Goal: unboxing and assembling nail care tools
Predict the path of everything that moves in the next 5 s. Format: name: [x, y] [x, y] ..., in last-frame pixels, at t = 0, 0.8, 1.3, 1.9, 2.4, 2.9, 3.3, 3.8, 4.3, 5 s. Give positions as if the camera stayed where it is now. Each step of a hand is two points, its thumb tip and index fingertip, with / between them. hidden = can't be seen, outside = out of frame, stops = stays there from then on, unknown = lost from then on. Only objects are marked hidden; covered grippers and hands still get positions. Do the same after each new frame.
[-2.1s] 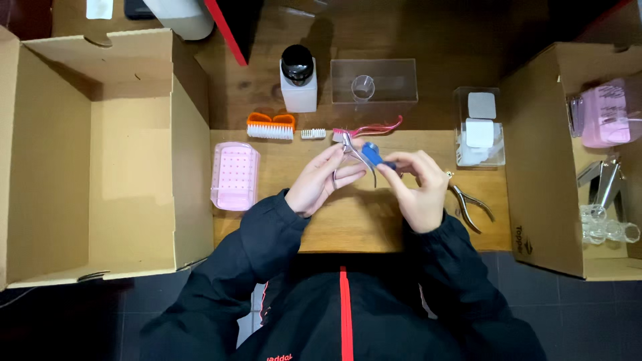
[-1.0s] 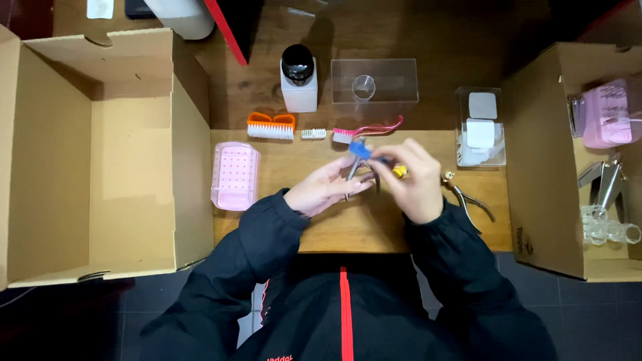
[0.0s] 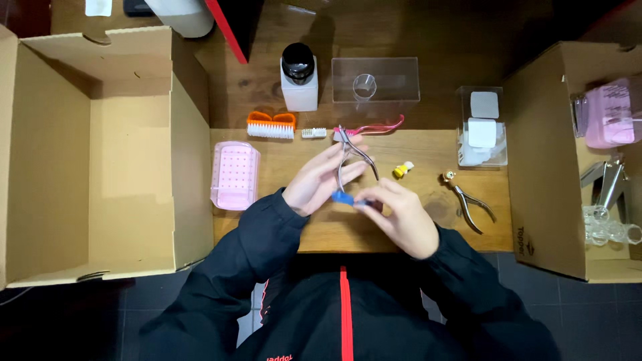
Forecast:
silver cuticle nippers: [349, 147] [347, 163] [354, 172] [351, 161] [349, 158] [350, 147] [357, 149] [359, 147] [353, 148] [365, 179]
blue nail brush: [349, 200] [389, 154] [376, 160] [374, 151] [403, 137] [366, 190] [371, 193] stops
left hand: [342, 150]/[358, 138] [335, 152]/[362, 168] [339, 175]/[353, 188] [359, 179]/[345, 169] [361, 175]/[343, 170] [338, 152]/[349, 142] [348, 156]/[359, 141] [343, 152]/[368, 147] [336, 148]/[366, 153] [361, 169]/[367, 187]
right hand: [359, 207]/[358, 199] [386, 163]/[396, 155] [378, 165]/[387, 159] [377, 160]/[379, 156] [401, 148]/[405, 144] [373, 191]/[372, 184] [380, 179]/[377, 166] [366, 182]/[359, 182] [407, 170]/[403, 160] [411, 164]/[404, 148]

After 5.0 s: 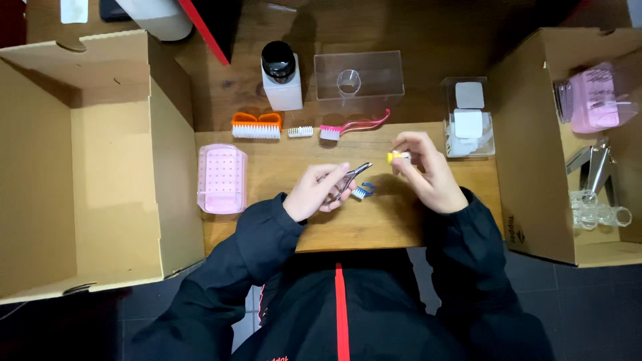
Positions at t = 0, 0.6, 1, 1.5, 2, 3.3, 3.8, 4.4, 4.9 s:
silver cuticle nippers: [352, 174] [330, 154] [331, 160] [323, 156] [329, 163] [334, 162] [333, 162] [328, 160] [332, 164]
blue nail brush: [362, 191] [362, 191] [362, 191] [353, 189] [363, 177] [365, 171] [369, 171] [383, 170] [392, 148]
yellow figurine tip cap: [397, 157] [366, 171] [352, 173] [342, 168] [346, 171] [351, 175] [349, 172] [348, 171] [352, 176]
left hand: [348, 165]/[354, 183] [357, 184]/[354, 157] [358, 186]/[355, 164] [354, 175]/[344, 158] [356, 178]/[347, 162] [358, 182]/[350, 167] [357, 181]/[348, 166] [355, 180]/[345, 163] [361, 186]/[353, 169]
right hand: [397, 157]/[389, 142] [371, 168]/[367, 161] [369, 168]/[362, 159] [357, 198]/[357, 181] [370, 176]/[371, 179] [369, 175]/[370, 175] [372, 175]/[372, 177] [392, 175]/[390, 165] [373, 170]/[365, 164]

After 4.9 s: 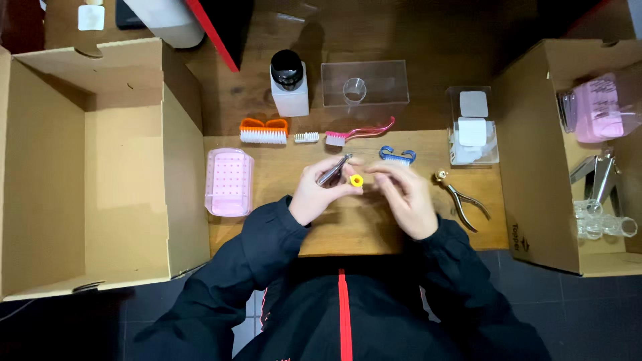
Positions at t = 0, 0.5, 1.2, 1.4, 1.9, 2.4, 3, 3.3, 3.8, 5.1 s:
silver cuticle nippers: [336, 168] [340, 168] [357, 174] [359, 174] [358, 177] [356, 175] [357, 180] [357, 176] [360, 177] [200, 210]
yellow figurine tip cap: [356, 180] [358, 180] [382, 158] [383, 160] [378, 165] [378, 167] [376, 174] [377, 169] [381, 165] [194, 180]
left hand: [365, 191]/[357, 174] [361, 190]/[356, 173] [356, 170]/[357, 192] [355, 170]/[359, 189] [356, 175]/[358, 192] [357, 179]/[362, 176] [360, 186]/[363, 181] [361, 183]/[363, 179] [362, 180]/[370, 182] [198, 219]/[214, 194]
right hand: [376, 176]/[369, 169] [365, 182]/[355, 177] [386, 158]/[384, 149] [386, 160]/[383, 151] [382, 166]/[377, 156] [380, 171]/[379, 161] [377, 176]/[374, 169] [376, 173]/[371, 161] [375, 171]/[373, 158] [261, 197]/[248, 177]

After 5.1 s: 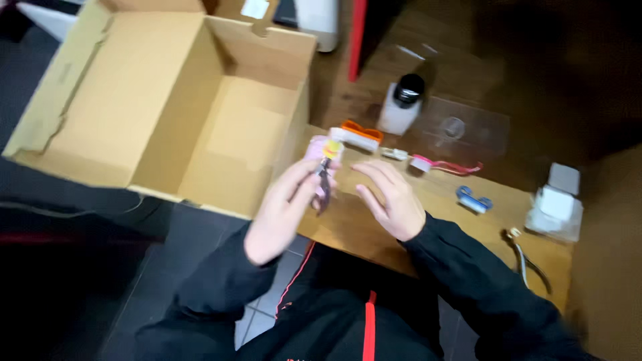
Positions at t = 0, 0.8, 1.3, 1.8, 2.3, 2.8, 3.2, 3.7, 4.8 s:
silver cuticle nippers: [324, 172] [255, 94] [301, 110] [316, 115] [316, 122] hidden hidden hidden hidden
yellow figurine tip cap: [332, 146] [260, 72] [308, 83] [315, 85] [319, 90] [303, 84] hidden hidden hidden
brown figurine tip cap: [512, 235] [512, 235] [512, 235] [512, 235] [512, 235] [512, 235] [512, 235] hidden [468, 243]
left hand: [323, 178]/[337, 165] [257, 102]/[259, 101] [299, 100]/[299, 100] [305, 104]/[308, 105] [300, 99]/[308, 102] [294, 120]/[293, 102] [325, 218]/[342, 209] [449, 234]/[462, 234] [465, 240]/[456, 243]
right hand: [357, 185]/[353, 165] [270, 205]/[262, 179] [274, 200]/[259, 177] [272, 199]/[265, 177] [273, 202]/[264, 179] [273, 198]/[259, 168] [377, 213]/[379, 190] [520, 240]/[525, 224] [464, 240]/[469, 247]

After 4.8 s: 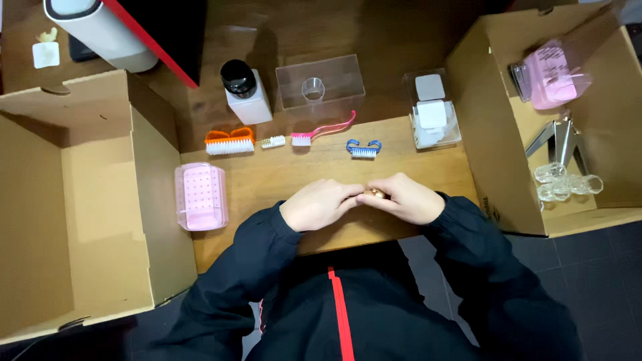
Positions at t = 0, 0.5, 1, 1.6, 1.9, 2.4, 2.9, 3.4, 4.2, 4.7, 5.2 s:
blue nail brush: [363, 149] [363, 149] [363, 149] [363, 149] [365, 151] [354, 148] [345, 160] [343, 164] [367, 137] [344, 167] [341, 158]
silver cuticle nippers: hidden [360, 187] [328, 168] [329, 169] [328, 162] [338, 169] [340, 174] [339, 175] [329, 159] [334, 164] [335, 168]
brown figurine tip cap: [376, 193] [390, 179] [405, 166] hidden hidden hidden hidden hidden [388, 165] hidden hidden
left hand: [359, 201]/[356, 206] [351, 193]/[358, 193] [336, 172]/[341, 169] [328, 173]/[339, 161] [330, 175]/[338, 161] [338, 185]/[338, 173] [341, 187]/[339, 178] [340, 185]/[338, 176] [328, 173]/[335, 157] [341, 190]/[333, 158] [339, 188]/[327, 169]
right hand: [364, 197]/[373, 200] [366, 186]/[375, 189] [391, 173]/[397, 159] [369, 157]/[368, 141] [365, 162]/[365, 150] [359, 162]/[361, 151] [354, 168]/[349, 167] [353, 170]/[347, 170] [371, 143]/[368, 140] [355, 168]/[350, 169] [350, 161]/[346, 163]

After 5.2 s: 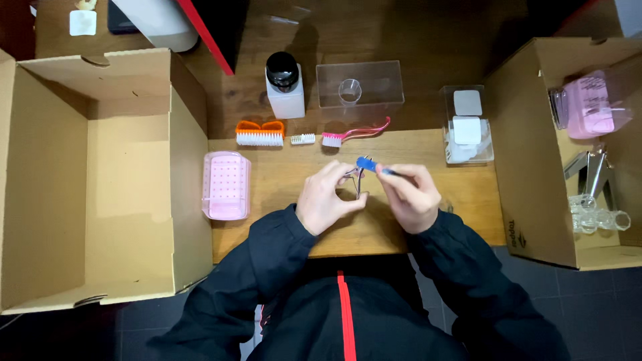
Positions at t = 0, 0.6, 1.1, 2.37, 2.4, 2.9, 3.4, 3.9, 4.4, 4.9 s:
blue nail brush: [372, 166] [390, 147] [371, 165] [376, 165] [375, 166] [374, 169] [376, 165] [387, 150] [391, 156] [366, 175]
left hand: [367, 197]/[358, 176] [367, 195]/[358, 173] [369, 194]/[359, 175] [367, 194]/[360, 176] [368, 194]/[360, 176] [370, 196]/[363, 178] [369, 194]/[362, 179] [372, 196]/[363, 170] [355, 176]/[375, 157] [364, 187]/[378, 174]
right hand: [385, 171]/[382, 173] [399, 156]/[395, 158] [384, 171]/[380, 171] [386, 174]/[383, 173] [386, 175]/[383, 174] [385, 185]/[378, 183] [387, 181]/[380, 179] [401, 161]/[395, 161] [401, 166]/[399, 165] [381, 180]/[377, 182]

